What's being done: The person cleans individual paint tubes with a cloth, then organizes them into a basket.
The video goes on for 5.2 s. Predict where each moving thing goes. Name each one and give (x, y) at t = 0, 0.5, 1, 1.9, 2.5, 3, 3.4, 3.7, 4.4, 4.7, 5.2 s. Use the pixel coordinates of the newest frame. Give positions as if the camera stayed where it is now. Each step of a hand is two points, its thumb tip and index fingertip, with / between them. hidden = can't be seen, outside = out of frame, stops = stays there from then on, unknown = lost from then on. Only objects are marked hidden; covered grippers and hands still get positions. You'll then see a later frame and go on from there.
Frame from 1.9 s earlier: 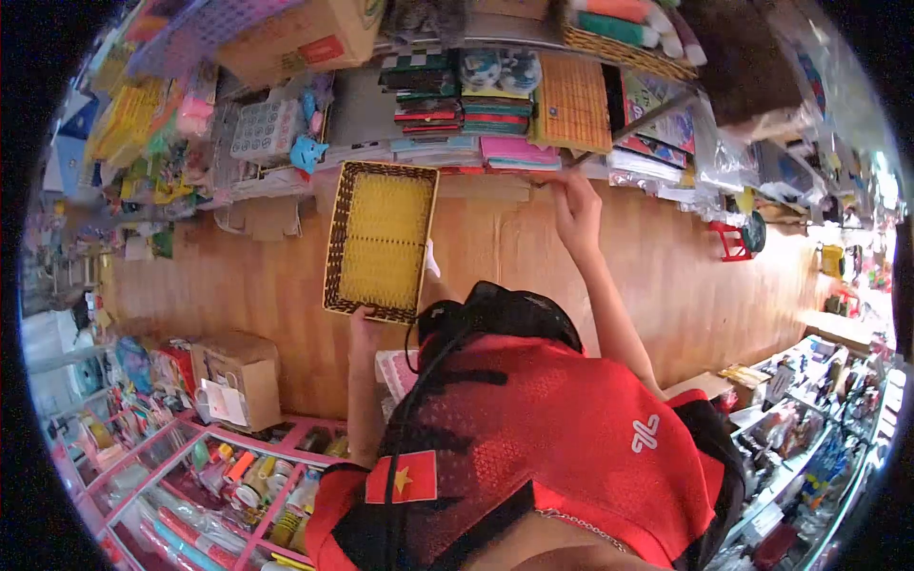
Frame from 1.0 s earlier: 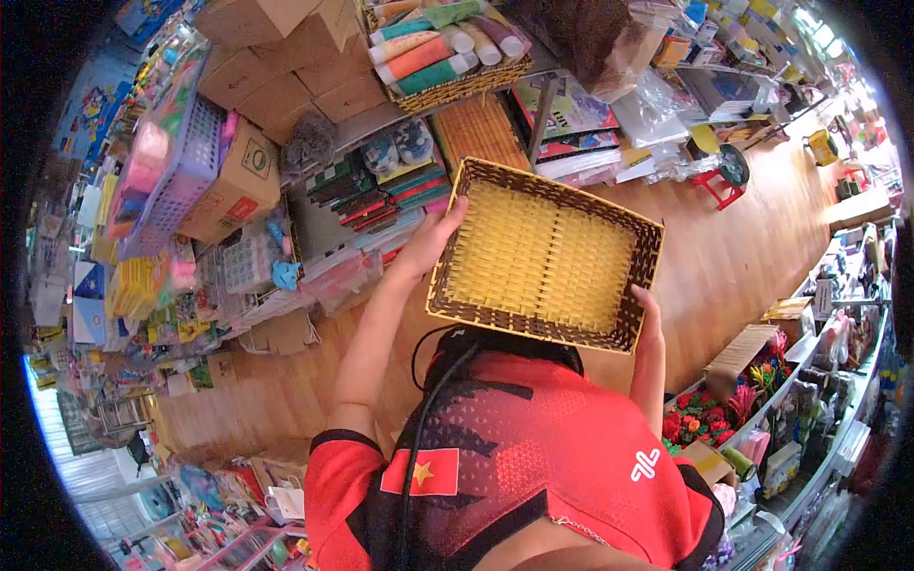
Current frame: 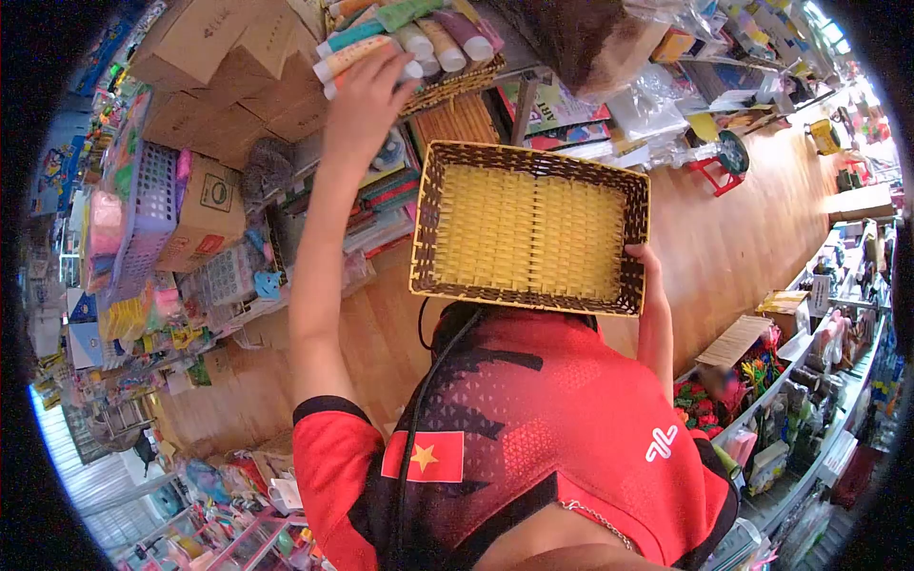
yellow and brown woven basket: (531, 228) (530, 240) (527, 248) (520, 250) (517, 236) stops
dark teal paint tube: (396, 77) (416, 143) (483, 204) (470, 201) (461, 186) stops
orange paint tube: (353, 76) (353, 76) (353, 76) (353, 76) (394, 89) (445, 201) (469, 199) (474, 205) (466, 211) (462, 217) (462, 217)
left hand: (412, 83)/(405, 53) (406, 122)/(396, 87) (508, 210)/(510, 193) (475, 191)/(476, 155) (399, 99)/(384, 73) (440, 199)/(424, 177) (457, 204)/(439, 185) (471, 222)/(473, 196) (443, 208)/(449, 179) (370, 192)/(418, 190) (390, 232)/(441, 217)

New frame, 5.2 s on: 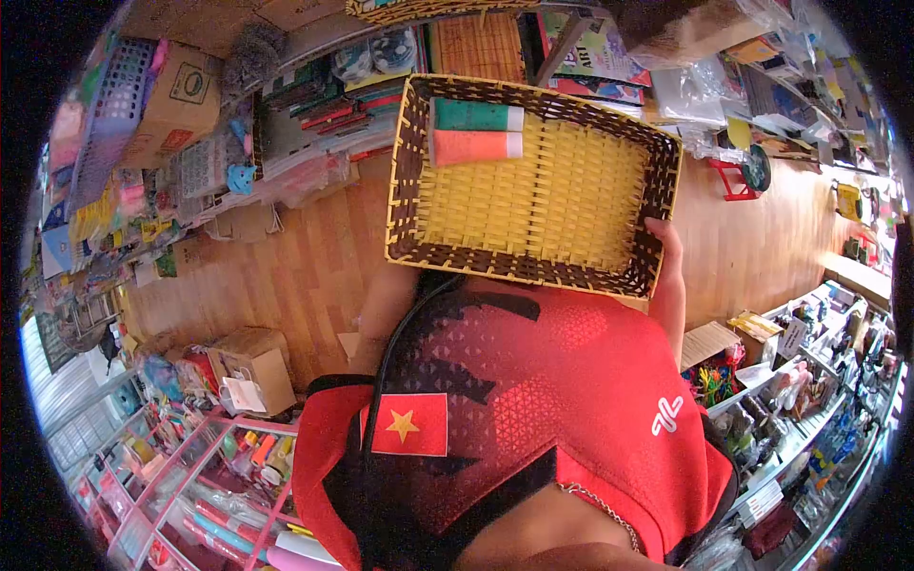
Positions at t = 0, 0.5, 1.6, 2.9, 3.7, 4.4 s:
yellow and brown woven basket: (534, 187) (532, 182) (530, 184) (528, 172) (527, 181) (516, 184)
beige paint tube: hidden hidden hidden outside (475, 183) (458, 187)
left hand: (389, 145)/(455, 140) (389, 67)/(438, 60) (441, 81)/(460, 81) (430, 75)/(454, 76) (440, 77)/(449, 83) (439, 87)/(469, 86)
right hand: (651, 221)/(631, 213) (649, 243)/(632, 212) (522, 167)/(519, 108) outside (517, 198)/(501, 162) (492, 204)/(505, 168)

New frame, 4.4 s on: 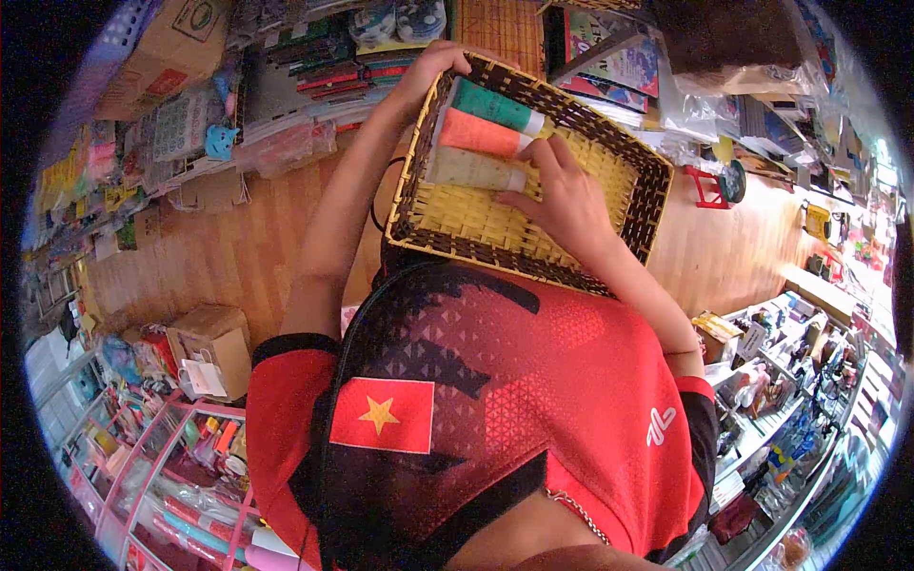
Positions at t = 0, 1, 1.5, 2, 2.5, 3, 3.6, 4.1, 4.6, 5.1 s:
light green paint tube: hidden hidden hidden hidden hidden hidden hidden outside (528, 22) (451, 205)
left hand: (464, 63)/(493, 68) (458, 58)/(472, 66) (463, 62)/(492, 67) (456, 64)/(464, 65) (453, 63)/(471, 65) (457, 66)/(478, 70) (458, 65)/(485, 64) (437, 66)/(471, 63) (439, 66)/(462, 67) (444, 70)/(473, 66)
right hand: (509, 192)/(529, 158) (500, 191)/(525, 164) (518, 158)/(504, 128) (515, 166)/(494, 138) (514, 161)/(491, 132) (507, 189)/(511, 161) (508, 189)/(516, 142) outside unknown

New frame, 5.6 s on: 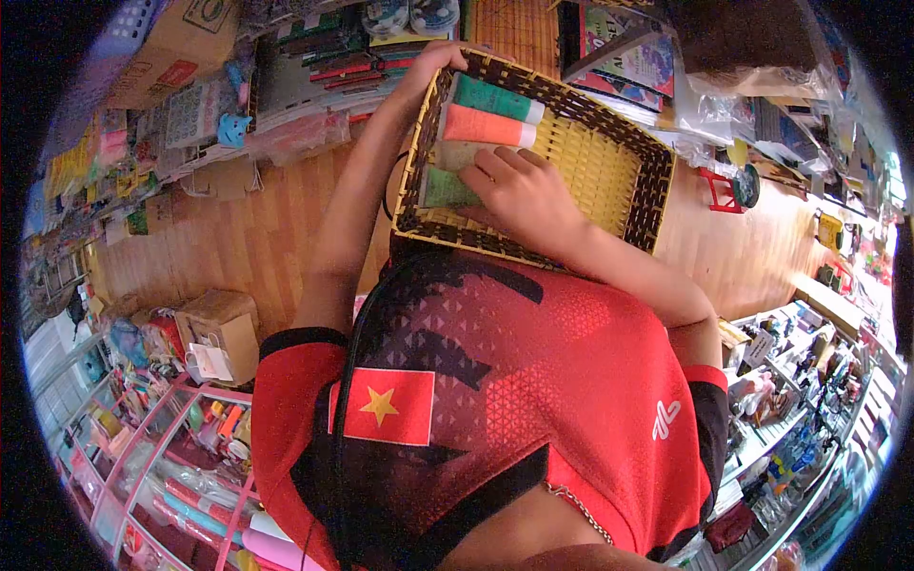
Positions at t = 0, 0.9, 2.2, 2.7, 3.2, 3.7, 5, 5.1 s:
dark teal paint tube: (497, 100) (497, 100) (497, 100) (497, 100) (497, 100) (497, 100) (476, 101) (477, 102)
light green paint tube: (458, 188) (467, 194) (580, 140) stops
purple paint tube: hidden hidden hidden hidden outside (746, 38) (597, 193) (597, 193)
left hand: (461, 62)/(494, 60) (456, 62)/(485, 60) (459, 67)/(499, 64) (439, 75)/(456, 82) (440, 57)/(446, 71) (443, 62)/(486, 58) (451, 68)/(487, 65) (448, 68)/(487, 63)
right hand: (474, 207)/(477, 177) (518, 212)/(527, 180) (611, 163)/(624, 145) (615, 160)/(627, 139) outside (762, 50)/(765, 34) (480, 184)/(475, 107) (477, 183)/(483, 102)

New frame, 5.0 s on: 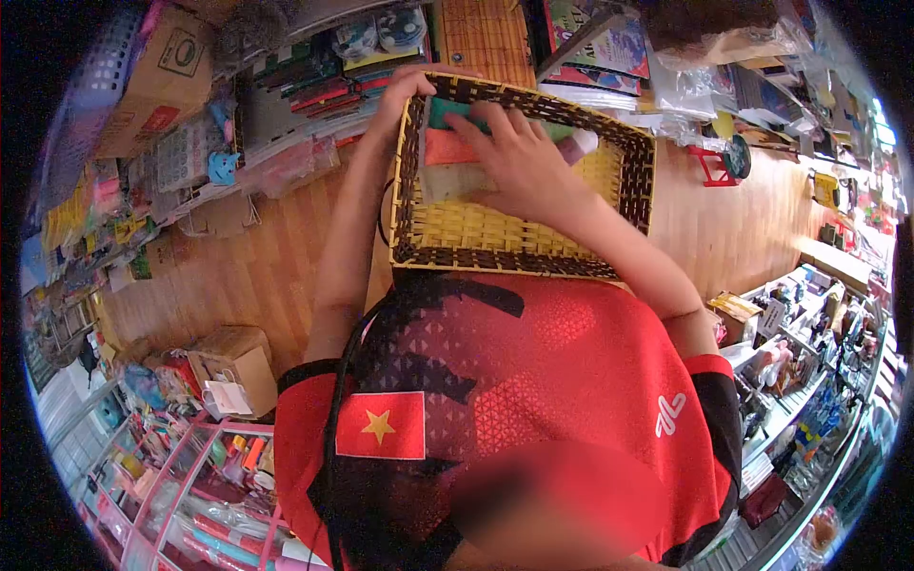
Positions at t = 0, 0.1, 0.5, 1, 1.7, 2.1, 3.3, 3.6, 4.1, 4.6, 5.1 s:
yellow and brown woven basket: (523, 178) (524, 178) (521, 177) (522, 178) (527, 186) (526, 184) (543, 193) stops
dark teal paint tube: (457, 116) (459, 116) (487, 141) (541, 158) (565, 178) (565, 178) (565, 178) (568, 178) (528, 165) (516, 166) (517, 161)
orange paint tube: (457, 147) (457, 146) (473, 164) (512, 168) (518, 161) (518, 161) (487, 164) stops
beige paint tube: (456, 181) (456, 181) (450, 187) (482, 178) (449, 153) (446, 153) (462, 154) stops
light green paint tube: (554, 131) (554, 131) (554, 131) (554, 131) (554, 131) (554, 131) (554, 131) (554, 131) (554, 131) (554, 131) (597, 167)
left hand: (428, 85)/(464, 77) (426, 85)/(464, 75) (426, 86)/(465, 77) (427, 90)/(463, 82) (439, 97)/(480, 86) (438, 94)/(476, 85) (454, 96)/(495, 86) (455, 97)/(494, 84) (457, 97)/(498, 84) (452, 97)/(497, 85) (444, 101)/(489, 86)
right hand: (473, 198)/(457, 122) (470, 197)/(465, 115) (468, 209)/(499, 125) (523, 173)/(559, 144) (454, 204)/(447, 162) (447, 206)/(452, 147) (493, 199)/(514, 141) (569, 199)/(587, 150) (514, 185)/(557, 133) (494, 211)/(534, 135) (556, 189)/(576, 141)

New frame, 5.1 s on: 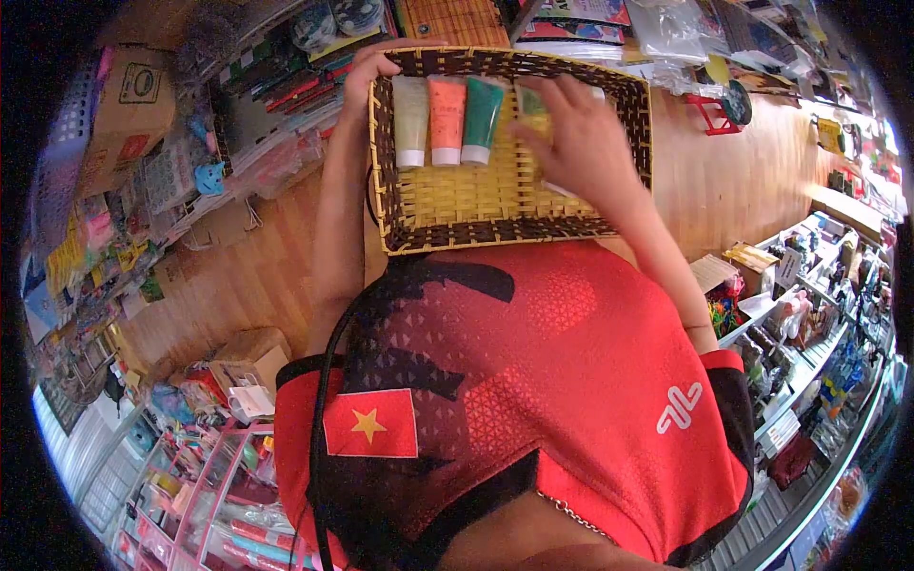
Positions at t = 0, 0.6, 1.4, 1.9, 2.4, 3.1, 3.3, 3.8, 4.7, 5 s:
yellow and brown woven basket: (511, 148) (511, 150) hidden hidden (515, 149) (513, 139) (525, 143) (556, 135) (549, 144) (554, 148)
light green paint tube: (550, 100) (549, 95) (525, 118) (511, 124) (511, 118) (537, 113) stops
purple paint tube: (573, 142) (573, 142) (573, 142) (573, 142) (573, 142) (573, 142) (573, 142) (573, 142) (592, 183) (616, 175)
right hand: (520, 135)/(533, 81) (566, 115)/(565, 73) (513, 113)/(547, 77) (513, 137)/(531, 88) (494, 161)/(531, 83) (636, 100)/(671, 62) (647, 154)/(624, 148) (668, 181)/(655, 152) (662, 187)/(643, 162) (661, 192)/(641, 165)

